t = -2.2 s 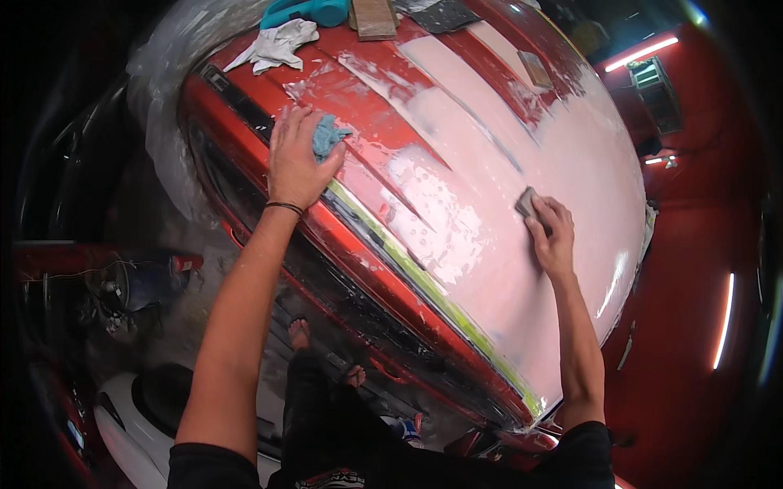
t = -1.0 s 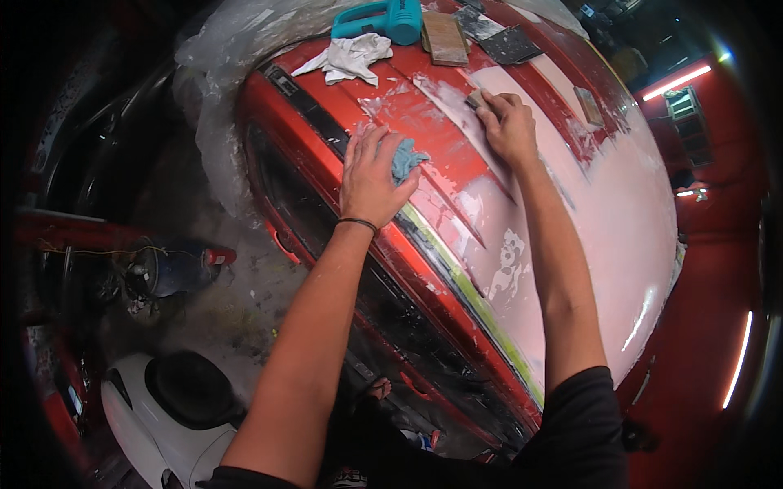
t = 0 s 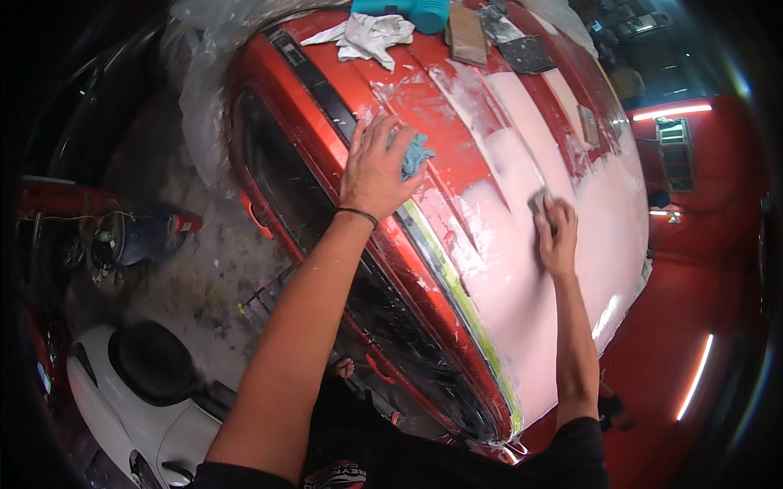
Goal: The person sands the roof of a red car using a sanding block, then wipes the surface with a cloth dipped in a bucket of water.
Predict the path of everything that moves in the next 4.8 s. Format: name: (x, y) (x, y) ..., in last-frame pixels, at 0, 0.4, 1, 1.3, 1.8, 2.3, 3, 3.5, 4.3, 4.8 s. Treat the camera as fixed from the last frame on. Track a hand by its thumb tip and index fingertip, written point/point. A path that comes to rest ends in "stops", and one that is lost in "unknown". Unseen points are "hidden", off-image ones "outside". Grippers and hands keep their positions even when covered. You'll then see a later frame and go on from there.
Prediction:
small sanding block: (538, 202) (502, 173) (503, 170) (511, 155) (474, 100) (488, 132) (546, 257) (534, 243) hidden hidden
left hand: (419, 164)/(412, 126) (414, 161)/(406, 122) (414, 160)/(407, 121) (421, 160)/(415, 121) (431, 160)/(423, 123) (424, 163)/(417, 128) (439, 170)/(431, 115) (249, 412)/(245, 396) (280, 467)/(278, 460) outside
right hand: (541, 217)/(547, 198) (504, 184)/(508, 162) (505, 186)/(511, 164) (513, 173)/(515, 155) (476, 118)/(470, 100) (494, 147)/(486, 129) (542, 271)/(544, 258) (533, 248)/(529, 231) (363, 293)/(368, 258) (361, 285)/(363, 255)

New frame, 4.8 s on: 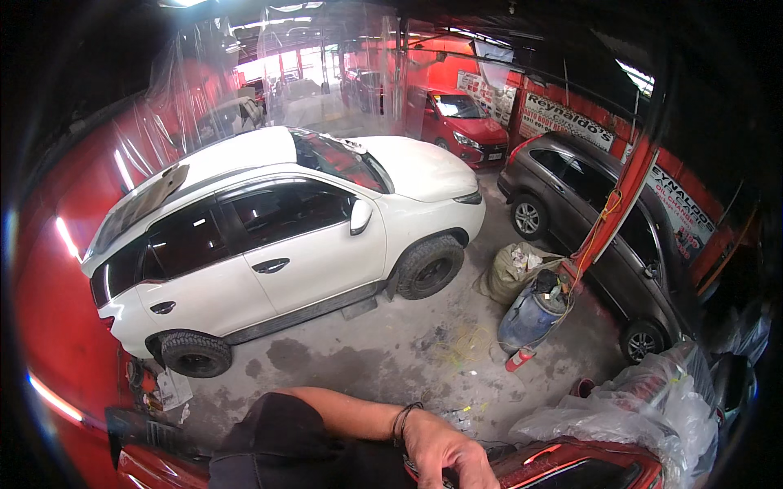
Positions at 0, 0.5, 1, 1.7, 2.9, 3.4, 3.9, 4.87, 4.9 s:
left hand: outside outside (442, 465)/(423, 453) outside/(509, 486) (665, 443)/(666, 453) (573, 450)/(572, 450) outside unknown

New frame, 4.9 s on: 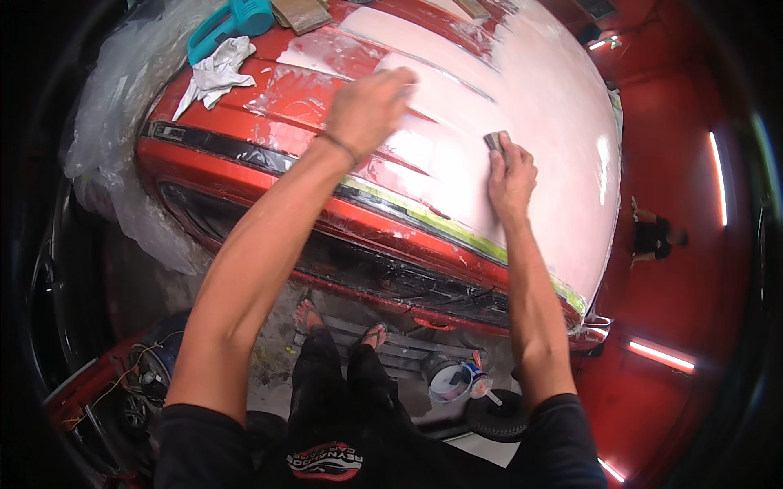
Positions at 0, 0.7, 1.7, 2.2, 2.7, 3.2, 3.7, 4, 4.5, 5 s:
small sanding block: (495, 143) (452, 177) (471, 221) (476, 221) (468, 214) (391, 195) (449, 218) (462, 228) (457, 209) (424, 179)
left hand: (410, 94)/(407, 86) (294, 126)/(276, 102) (290, 123)/(273, 100) (287, 123)/(271, 99) (284, 122)/(269, 98) (279, 123)/(264, 100) (285, 122)/(270, 98) (284, 123)/(269, 99) (287, 119)/(272, 97) (293, 118)/(279, 94)
right hand: (495, 162)/(498, 141) (453, 198)/(451, 174) (477, 232)/(471, 206) (480, 236)/(476, 211) (476, 234)/(472, 208) (403, 212)/(394, 184) (460, 233)/(452, 207) (472, 236)/(462, 210) (471, 224)/(461, 200) (442, 193)/(429, 166)

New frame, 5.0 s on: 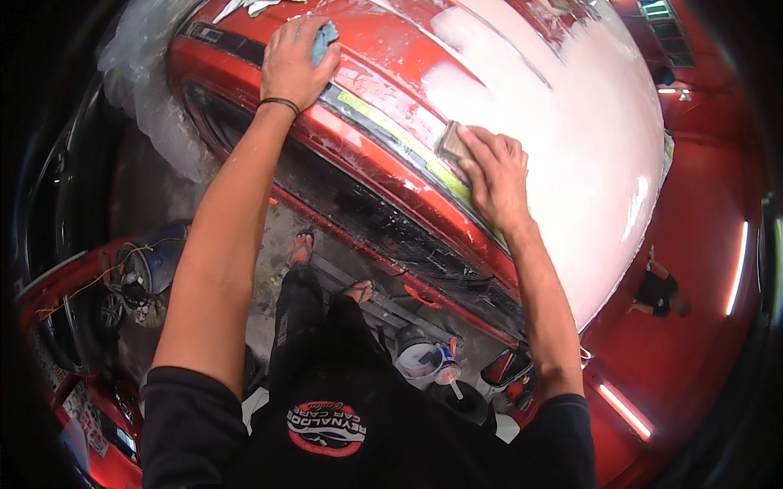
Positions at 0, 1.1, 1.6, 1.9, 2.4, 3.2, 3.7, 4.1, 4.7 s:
small sanding block: (453, 142) (487, 187) (474, 178) (526, 119) (578, 161) (497, 120) (509, 138) (527, 136) (574, 85)
blue cloth: (323, 42) (319, 47) (314, 46) (325, 45) (325, 51) (366, 31) (374, 16) (367, 16) (375, 16)
left hand: (333, 45)/(325, 19) (327, 49)/(319, 22) (324, 49)/(316, 22) (334, 47)/(326, 21) (335, 53)/(327, 24) (374, 33)/(374, 10) (382, 17)/outside (378, 16)/outside (385, 16)/outside
right hand: (467, 162)/(462, 130) (490, 208)/(489, 180) (475, 197)/(484, 167) (523, 136)/(537, 117) (571, 168)/(587, 166) (491, 137)/(508, 119) (508, 159)/(519, 134) (522, 156)/(538, 131) (572, 92)/(582, 84)

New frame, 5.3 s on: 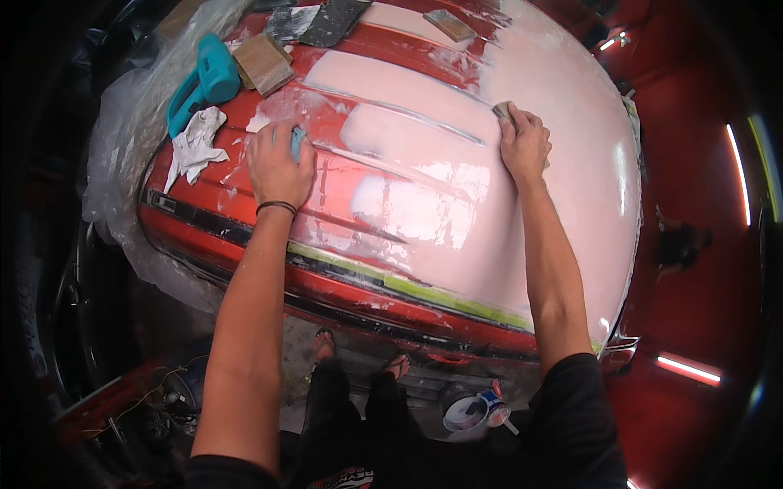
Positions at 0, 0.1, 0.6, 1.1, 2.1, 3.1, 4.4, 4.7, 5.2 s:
small sanding block: (503, 112) (484, 137) (490, 104) (380, 81) (327, 55) (316, 89) (347, 92) (397, 57) (414, 73)
left hand: (305, 142)/(292, 123) (294, 145)/(283, 127) (296, 144)/(285, 126) (308, 145)/(294, 126) (324, 146)/(306, 123) (308, 153)/(291, 131) (298, 150)/(285, 128) (315, 150)/(303, 127) (306, 146)/(295, 125)
right hand: (504, 125)/(507, 108) (489, 153)/(492, 131) (495, 114)/(499, 97) (387, 89)/(385, 70) (330, 62)/(335, 45) (318, 102)/(322, 83) (352, 103)/(351, 82) (398, 66)/(404, 49) (419, 86)/(423, 67)

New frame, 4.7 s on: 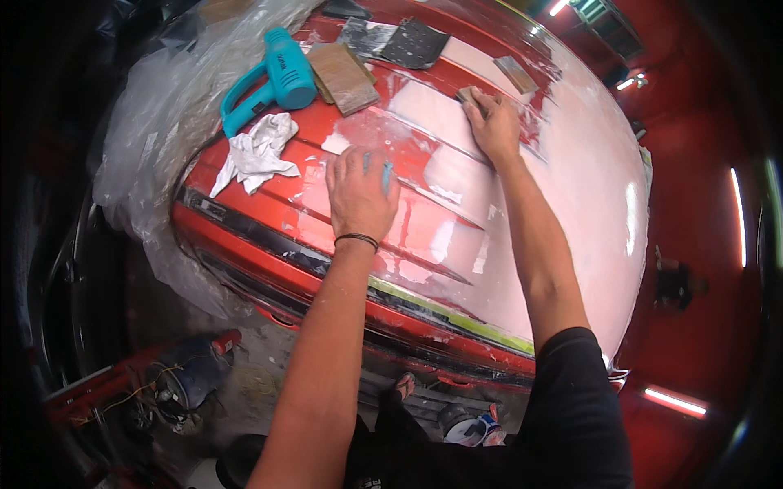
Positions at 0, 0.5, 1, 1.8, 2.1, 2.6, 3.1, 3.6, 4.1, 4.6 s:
small sanding block: (469, 97) (483, 116) (496, 145) (507, 160) (446, 133) (459, 123) (529, 174) (392, 108) (400, 82) (401, 83)
blue cloth: (383, 175) (374, 174) (363, 174) (374, 174) (353, 172) (370, 171) (370, 172) (364, 159) (376, 154) (379, 160)
left hand: (389, 179)/(381, 154) (381, 174)/(373, 151) (369, 171)/(362, 149) (379, 170)/(371, 149) (362, 168)/(353, 147) (376, 169)/(368, 148) (377, 173)/(366, 151) (380, 172)/(366, 149) (394, 173)/(379, 146) (392, 176)/(379, 153)
right hand: (469, 106)/(476, 90) (486, 130)/(492, 111) (498, 159)/(503, 140) (513, 172)/(515, 153) (456, 145)/(452, 125) (467, 132)/(464, 114) (533, 185)/(533, 166) (400, 116)/(397, 97) (407, 89)/(406, 73) (402, 92)/(407, 77)

